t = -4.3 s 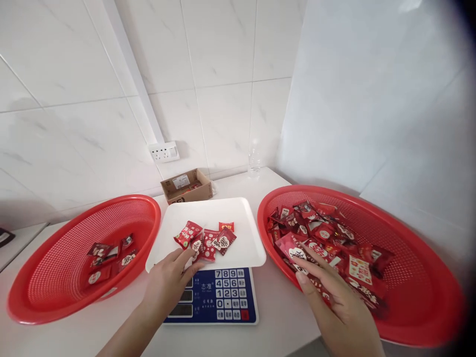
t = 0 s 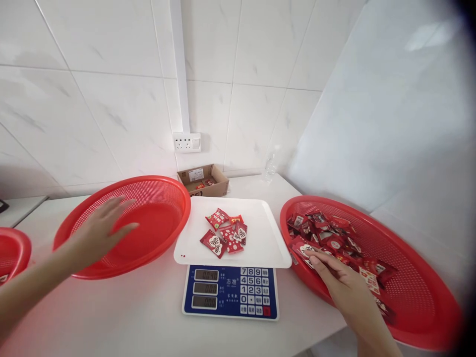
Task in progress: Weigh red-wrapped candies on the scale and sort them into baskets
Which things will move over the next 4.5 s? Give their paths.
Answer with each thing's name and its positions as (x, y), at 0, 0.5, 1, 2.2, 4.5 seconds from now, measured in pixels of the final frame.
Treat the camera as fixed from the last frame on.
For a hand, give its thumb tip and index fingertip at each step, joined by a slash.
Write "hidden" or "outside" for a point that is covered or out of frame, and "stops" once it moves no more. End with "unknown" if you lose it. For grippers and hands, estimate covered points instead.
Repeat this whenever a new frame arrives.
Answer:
bunch of red candy packets: (224, 235) (237, 233) (236, 225) (123, 239) (123, 239)
small red candy with yellow lettering: (237, 220) (237, 220) (237, 220) (249, 216) (128, 245)
dark red packet with white heart: (305, 252) (304, 252) (303, 252) (302, 251) (234, 235)
left hand: (137, 219)/(135, 203) (251, 254)/(248, 224) (242, 223)/(237, 217) (245, 228)/(247, 215) (187, 222)/(187, 217)

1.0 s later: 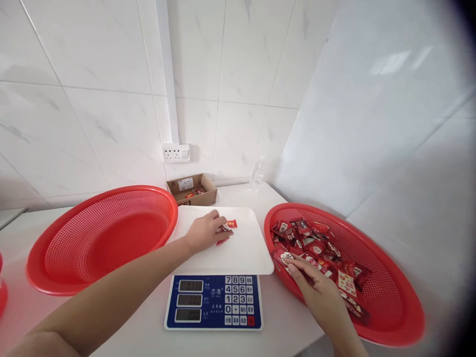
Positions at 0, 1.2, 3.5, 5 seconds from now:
bunch of red candy packets: (222, 233) (105, 250) stops
small red candy with yellow lettering: (231, 224) (232, 224) (111, 257) (111, 257)
dark red packet with white heart: (285, 258) (284, 258) (219, 244) (219, 244)
left hand: (228, 231)/(223, 225) (230, 236)/(233, 224) (172, 232)/(173, 226) (193, 256)/(206, 233)

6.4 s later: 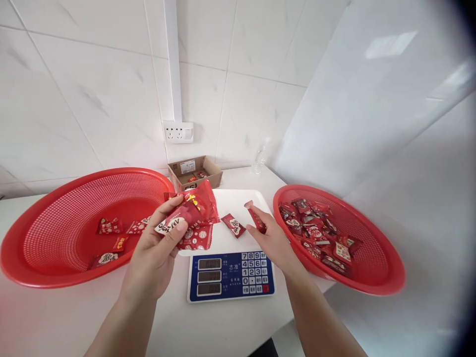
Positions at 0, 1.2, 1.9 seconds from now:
large red packet with yellow characters: (198, 203) (223, 219) (222, 219)
dark red packet with white heart: (171, 225) (198, 231) (203, 227)
red packet with white dots: (198, 237) (217, 243) (241, 241)
slim red candy bar: (256, 217) (243, 216) (243, 216)
left hand: (187, 216)/(180, 197) (214, 227)/(208, 219) (207, 230)/(208, 221)
right hand: (247, 224)/(246, 203) (232, 242)/(226, 224) (250, 234)/(245, 221)

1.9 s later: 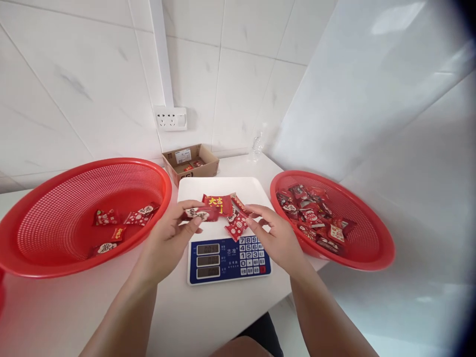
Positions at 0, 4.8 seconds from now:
dark red packet with white heart: (198, 213) (209, 225)
right hand: (246, 219)/(241, 207) (293, 220)/(287, 214)

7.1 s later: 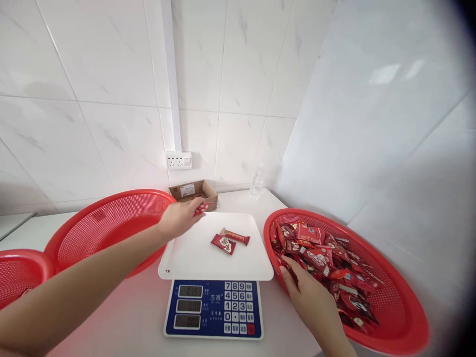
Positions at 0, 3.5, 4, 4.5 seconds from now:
small red candy with white label: hidden (243, 244) (211, 220) (211, 220)
right hand: (286, 267)/(281, 260) (252, 246)/(247, 244) (267, 246)/(261, 237) (321, 268)/(308, 249)

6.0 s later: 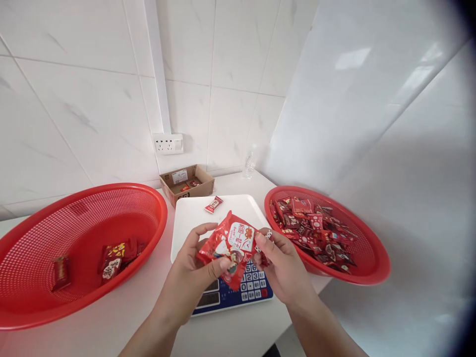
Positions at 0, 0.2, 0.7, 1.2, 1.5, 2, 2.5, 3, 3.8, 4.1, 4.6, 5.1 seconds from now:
red packet with cartoon couple: (229, 248) (229, 252) (219, 261) (238, 279) (227, 250) (218, 247) (227, 260) (229, 224) stops
dark red candy with checkered ends: (266, 246) (264, 253) (268, 266) (273, 278) (256, 286) (250, 282) (253, 287) (255, 241) (229, 256) (226, 253) (230, 249) (226, 236)
left hand: (231, 254)/(217, 228) (227, 254)/(213, 227) (205, 254)/(182, 224) (234, 287)/(216, 232) (227, 262)/(198, 216) (204, 239)/(197, 242) (226, 257)/(217, 233) (191, 233)/(171, 202) (214, 246)/(214, 238) (222, 256)/(223, 249) (222, 253)/(219, 250) (203, 236)/(199, 220)
right hand: (255, 234)/(258, 254) (256, 237)/(261, 258) (273, 255)/(251, 275) (258, 251)/(261, 275) (240, 276)/(236, 280) (242, 276)/(235, 279) (233, 266)/(217, 255) (256, 224)/(253, 207) (230, 260)/(226, 250) (238, 255)/(233, 252) (244, 247)/(238, 248) (234, 233)/(236, 250)

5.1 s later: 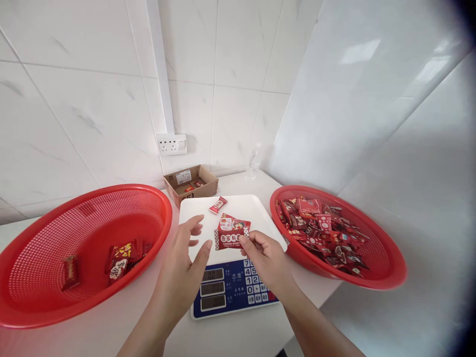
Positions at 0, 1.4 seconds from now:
right hand: (239, 234)/(241, 252) (267, 217)/(262, 205)

